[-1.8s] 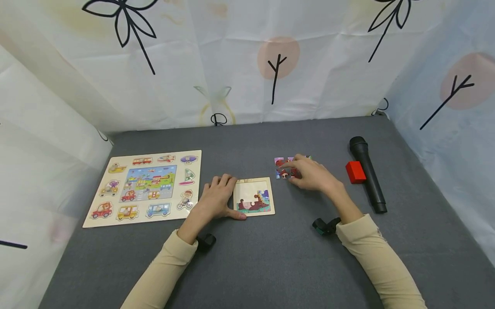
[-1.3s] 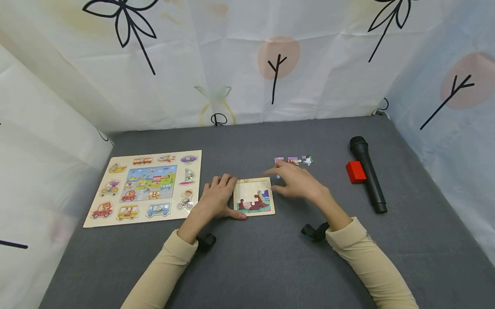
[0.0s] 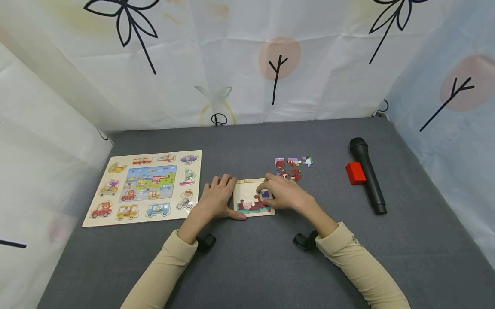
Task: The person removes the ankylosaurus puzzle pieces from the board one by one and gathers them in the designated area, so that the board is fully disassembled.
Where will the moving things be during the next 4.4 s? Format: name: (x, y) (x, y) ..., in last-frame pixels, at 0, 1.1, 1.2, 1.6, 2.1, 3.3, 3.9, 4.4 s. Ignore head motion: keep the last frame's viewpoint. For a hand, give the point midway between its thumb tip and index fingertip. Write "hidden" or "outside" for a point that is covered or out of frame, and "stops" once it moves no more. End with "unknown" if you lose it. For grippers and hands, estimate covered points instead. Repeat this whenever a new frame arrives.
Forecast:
purple and orange puzzle piece: (265, 195) (263, 196) (263, 195) (270, 187) (286, 180) (311, 172) stops
right hand: (258, 200) (260, 200) (260, 199) (268, 193) (283, 183) (307, 174) stops

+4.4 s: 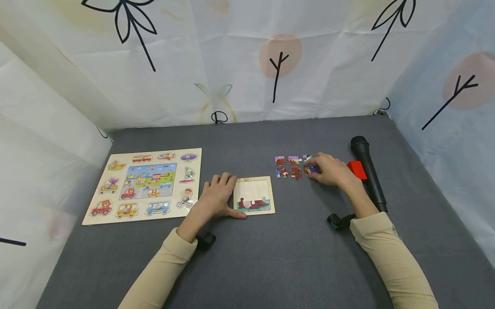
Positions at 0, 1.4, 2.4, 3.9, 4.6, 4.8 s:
teal and maroon corner puzzle piece: (243, 205) (243, 205) (242, 206) (241, 206) (254, 194) (264, 187)
right hand: (306, 172) (253, 192) (240, 209) (240, 212) (253, 197) (263, 192)

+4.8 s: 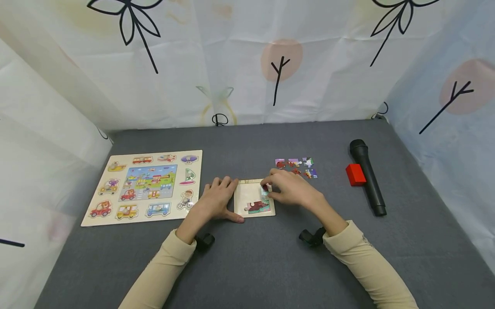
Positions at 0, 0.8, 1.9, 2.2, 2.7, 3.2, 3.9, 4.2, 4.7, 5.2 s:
teal and maroon corner puzzle piece: (265, 189) (283, 187) hidden hidden (284, 187) stops
maroon and pink edge puzzle piece: (254, 208) (254, 208) (254, 208) (254, 208) (253, 206) (252, 205) (254, 203) (268, 194) (295, 186) (297, 187)
right hand: (264, 194) (281, 190) (267, 197) (256, 204) (251, 211) (251, 211) (253, 208) (267, 199) (292, 190) (296, 190)

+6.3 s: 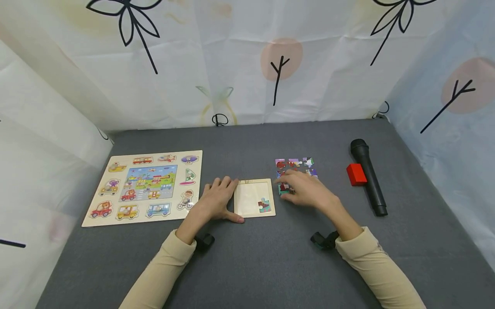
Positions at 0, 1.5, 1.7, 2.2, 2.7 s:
teal and brown corner puzzle piece: (265, 206) (264, 206) (264, 206) (280, 196) (309, 187)
right hand: (278, 192) (261, 213) (261, 212) (276, 201) (303, 193)

